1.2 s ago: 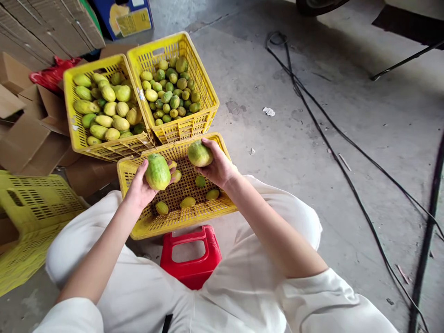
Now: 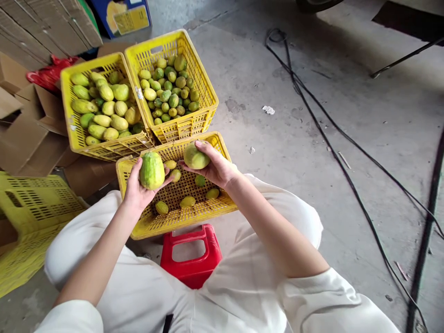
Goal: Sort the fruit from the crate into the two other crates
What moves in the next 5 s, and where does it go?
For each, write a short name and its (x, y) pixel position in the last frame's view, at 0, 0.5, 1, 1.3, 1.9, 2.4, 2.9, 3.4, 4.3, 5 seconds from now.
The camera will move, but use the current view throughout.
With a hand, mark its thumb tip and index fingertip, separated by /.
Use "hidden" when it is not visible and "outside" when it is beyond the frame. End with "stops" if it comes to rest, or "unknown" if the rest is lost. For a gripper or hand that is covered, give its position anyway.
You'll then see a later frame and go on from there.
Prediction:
left hand: (143, 154)/(154, 158) (144, 158)/(150, 157) (144, 156)/(157, 159) (149, 161)/(153, 156) (148, 160)/(156, 160) (149, 164)/(156, 160) (150, 164)/(161, 161) (140, 155)/(160, 159) stops

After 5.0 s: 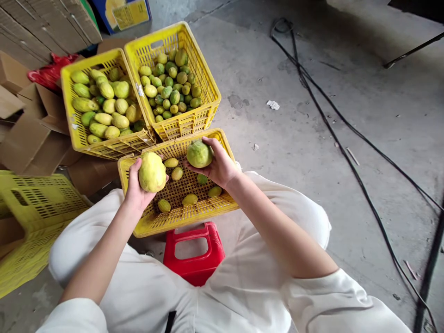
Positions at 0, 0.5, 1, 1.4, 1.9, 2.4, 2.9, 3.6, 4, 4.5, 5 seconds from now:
large green-yellow ridged fruit: (152, 172) (152, 173) (153, 173) (155, 172) (155, 171) (148, 168) (151, 166) (153, 166) (157, 167) (166, 175) (172, 182)
round green-yellow fruit: (199, 154) (193, 159) (194, 159) (192, 157) (192, 154) (190, 160) (192, 162) (194, 165) (194, 164) (193, 153) (184, 99)
left hand: (140, 154)/(151, 156) (141, 155)/(159, 156) (145, 155)/(159, 157) (152, 158)/(156, 158) (148, 158)/(158, 157) (135, 152)/(144, 155) (147, 155)/(150, 156) (150, 158)/(155, 156) (150, 161)/(151, 156) (163, 168)/(162, 166) (165, 174)/(165, 174)
right hand: (199, 135)/(194, 143) (192, 138)/(186, 144) (192, 141)/(187, 145) (187, 144)/(186, 146) (190, 144)/(190, 147) (187, 148)/(187, 152) (184, 148)/(187, 152) (184, 151)/(184, 154) (185, 153)/(185, 154) (197, 145)/(191, 148) (206, 138)/(195, 135)

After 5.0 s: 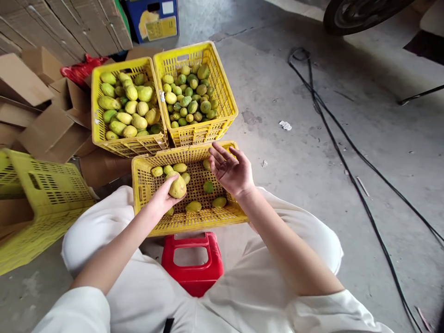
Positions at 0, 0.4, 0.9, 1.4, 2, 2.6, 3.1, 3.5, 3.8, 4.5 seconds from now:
large green-yellow ridged fruit: (177, 186) (143, 122) (116, 106) stops
large yellow ridged fruit: (169, 210) (169, 210) (169, 210) (169, 210) (169, 210) (168, 208) (173, 210) (171, 195) (160, 183) (178, 184)
medium yellow-green oval fruit: hidden hidden hidden hidden hidden (187, 184) (187, 184) (197, 181) (216, 172) (212, 191)
small green oval fruit: hidden hidden hidden (192, 163) (204, 161) (192, 169) stops
left hand: (178, 177)/(178, 176) (105, 140)/(133, 138) (84, 137)/(121, 133) (114, 157)/(129, 151) (145, 191)/(148, 191) (169, 212)/(167, 200) (174, 217)/(174, 208) (178, 193)/(173, 188) (158, 169)/(164, 169) (170, 171)/(177, 169)
right hand: (225, 148)/(216, 144) (220, 154)/(216, 151) (218, 163)/(217, 158) unknown

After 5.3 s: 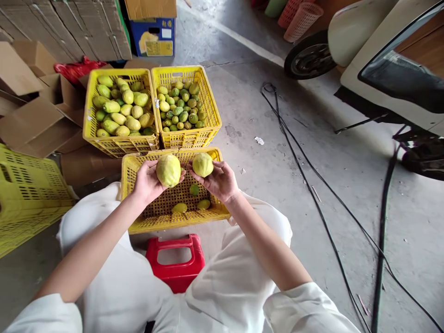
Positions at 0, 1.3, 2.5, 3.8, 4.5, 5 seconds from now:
large yellow ridged fruit: (169, 170) (160, 166) (164, 168) (162, 169) (163, 170) (165, 170)
medium yellow-green oval fruit: (203, 165) (212, 165) (212, 167) (209, 174) (212, 168) (205, 171)
left hand: (159, 160)/(170, 157) (145, 153)/(160, 151) (151, 155)/(166, 158) (157, 156)/(165, 157) (155, 154)/(166, 157) (161, 158)/(165, 160)
right hand: (210, 161)/(199, 156) (219, 159)/(209, 153) (216, 160)/(208, 158) (209, 163)/(203, 162) (216, 158)/(208, 158) (203, 169)/(201, 162)

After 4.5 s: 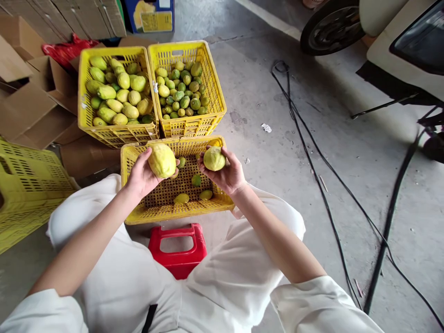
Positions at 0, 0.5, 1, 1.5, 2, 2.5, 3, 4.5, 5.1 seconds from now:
large yellow ridged fruit: (162, 161) (164, 161) (165, 163) (171, 158) (162, 158) (161, 157) (166, 160) (163, 157) (168, 163)
left hand: (152, 144)/(165, 147) (159, 148)/(164, 150) (166, 156)/(168, 150) (164, 160)/(173, 149) (160, 157)/(166, 147) (156, 146)/(165, 147) (158, 149)/(166, 147) (155, 148)/(162, 145) (157, 152)/(168, 149)
right hand: (219, 148)/(210, 147) (205, 159)/(203, 152) (204, 156)/(202, 153) (211, 152)/(208, 147) (214, 155)/(208, 146) (218, 154)/(208, 145) (212, 151)/(208, 148) (216, 148)/(210, 142) (219, 152)/(210, 144)

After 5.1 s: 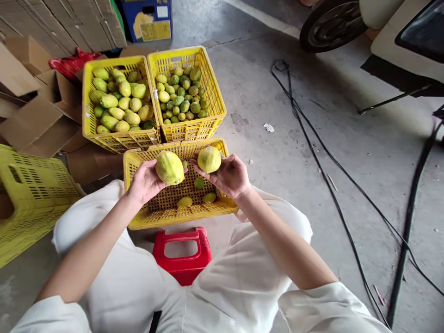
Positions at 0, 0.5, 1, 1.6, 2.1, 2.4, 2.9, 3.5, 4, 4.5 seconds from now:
large yellow ridged fruit: (169, 167) (161, 161) (162, 169) (163, 179) (132, 131) (111, 75) (111, 75) (111, 75) (111, 75) hidden
medium yellow-green oval fruit: (210, 159) (209, 157) (199, 187) hidden hidden hidden hidden hidden hidden hidden
small green oval fruit: (185, 165) (185, 165) (185, 165) (185, 165) (185, 165) (185, 165) (185, 165) (185, 165) (183, 165) (182, 177)
left hand: (157, 158)/(168, 154) (148, 151)/(159, 148) (148, 157)/(151, 159) (149, 172)/(150, 175) (104, 124)/(117, 125) (69, 118)/(88, 113) (164, 195)/(161, 191) (169, 194)/(167, 193) (183, 188)/(169, 178) (182, 187)/(168, 179)
right hand: (218, 156)/(210, 148) (220, 158)/(209, 144) (191, 175)/(196, 173) (189, 194)/(193, 190) (196, 204)/(196, 209) (196, 204)/(196, 208) (196, 204)/(195, 209) (193, 196)/(196, 194) (184, 169)/(177, 165) (182, 181)/(177, 172)

